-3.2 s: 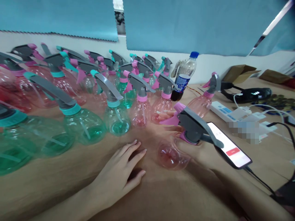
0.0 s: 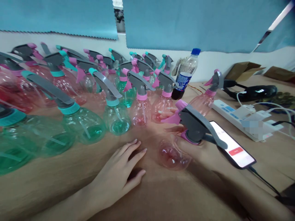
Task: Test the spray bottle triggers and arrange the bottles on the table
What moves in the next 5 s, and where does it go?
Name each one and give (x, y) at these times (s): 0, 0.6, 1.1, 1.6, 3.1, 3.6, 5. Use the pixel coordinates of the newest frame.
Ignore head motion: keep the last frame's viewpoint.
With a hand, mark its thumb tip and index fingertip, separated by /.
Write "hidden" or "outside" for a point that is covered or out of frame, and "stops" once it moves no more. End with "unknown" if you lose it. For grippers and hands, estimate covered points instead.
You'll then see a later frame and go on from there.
pink spray bottle with grey head: (182, 141) (182, 140) (183, 141) (181, 140) (182, 140) (209, 124) (186, 97)
left hand: (142, 170)/(146, 152) (142, 170)/(146, 152) (142, 170)/(147, 152) (142, 169)/(146, 152) (145, 169)/(147, 153) (165, 166)/(169, 156) (177, 146)/(185, 141)
right hand: (177, 135)/(169, 123) (180, 139)/(174, 131) (181, 138)/(196, 148) (181, 138)/(178, 134) (174, 166)/(184, 134) (201, 139)/(208, 122) (220, 101)/(215, 100)

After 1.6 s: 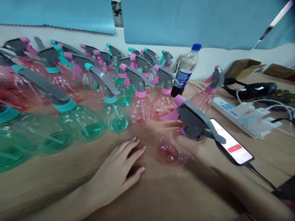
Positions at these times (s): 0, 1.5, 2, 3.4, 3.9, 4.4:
pink spray bottle with grey head: (180, 138) (182, 138) (210, 122) (186, 93) stops
pink spray bottle with grey head: (206, 95) (206, 95) (206, 95) (206, 95) (208, 96) (231, 102)
left hand: (141, 166)/(145, 149) (144, 166)/(146, 151) (164, 164)/(168, 153) (177, 143)/(184, 138) (195, 149)/(200, 143) (184, 148)/(185, 134)
right hand: (180, 136)/(177, 132) (173, 163)/(183, 132) (200, 136)/(208, 119) (221, 98)/(215, 97) (199, 104)/(204, 91) (211, 124)/(216, 102)

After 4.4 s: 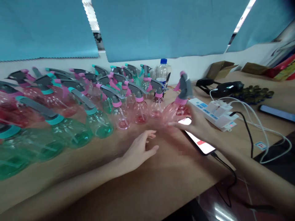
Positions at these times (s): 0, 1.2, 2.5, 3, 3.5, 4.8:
pink spray bottle with grey head: (178, 107) (139, 146) (140, 143) (137, 143) hidden (138, 142)
left hand: (156, 146)/(157, 134) (149, 178)/(138, 141) (133, 172)/(134, 149) stops
right hand: (172, 124)/(177, 106) (131, 140)/(130, 127) (144, 138)/(150, 139) (137, 138)/(136, 136) unknown

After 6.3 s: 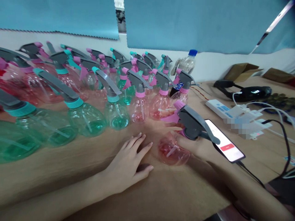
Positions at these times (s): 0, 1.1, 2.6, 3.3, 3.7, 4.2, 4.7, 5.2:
right hand: (171, 132)/(169, 128) (166, 136)/(166, 131) (170, 135)/(169, 132) (169, 133)/(168, 129) stops

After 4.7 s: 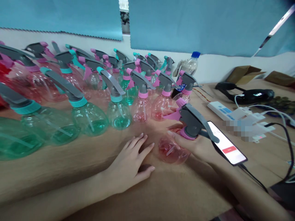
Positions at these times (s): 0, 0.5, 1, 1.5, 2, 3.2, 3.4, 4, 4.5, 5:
pink spray bottle with grey head: (180, 137) (180, 138) (183, 138) (182, 140) (179, 141) stops
right hand: (170, 133)/(170, 129) (171, 133)/(172, 130) (172, 132)/(175, 134) (171, 137)/(172, 135) (169, 136)/(167, 131) (169, 136)/(169, 133) (169, 136)/(169, 132) (174, 135)/(174, 132) (172, 135)/(173, 133) (170, 135)/(168, 131)

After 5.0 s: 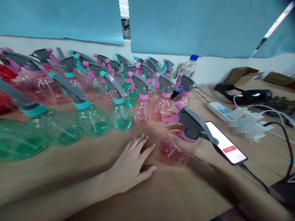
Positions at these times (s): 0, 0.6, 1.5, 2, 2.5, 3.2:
pink spray bottle with grey head: (180, 139) (182, 138) (212, 117) (204, 105) (199, 97) (193, 112)
left hand: (154, 168)/(155, 147) (154, 166)/(154, 146) (162, 157)/(164, 145) (184, 149)/(188, 139) (185, 148)/(188, 138) (80, 200)/(93, 181)
right hand: (170, 135)/(168, 131) (165, 139)/(169, 128) (206, 133)/(212, 113) unknown

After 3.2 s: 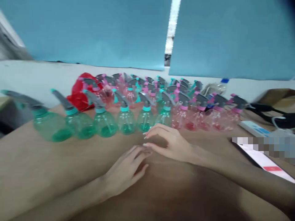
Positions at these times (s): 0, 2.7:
right hand: (149, 145)/(148, 140) (140, 145)/(138, 141)

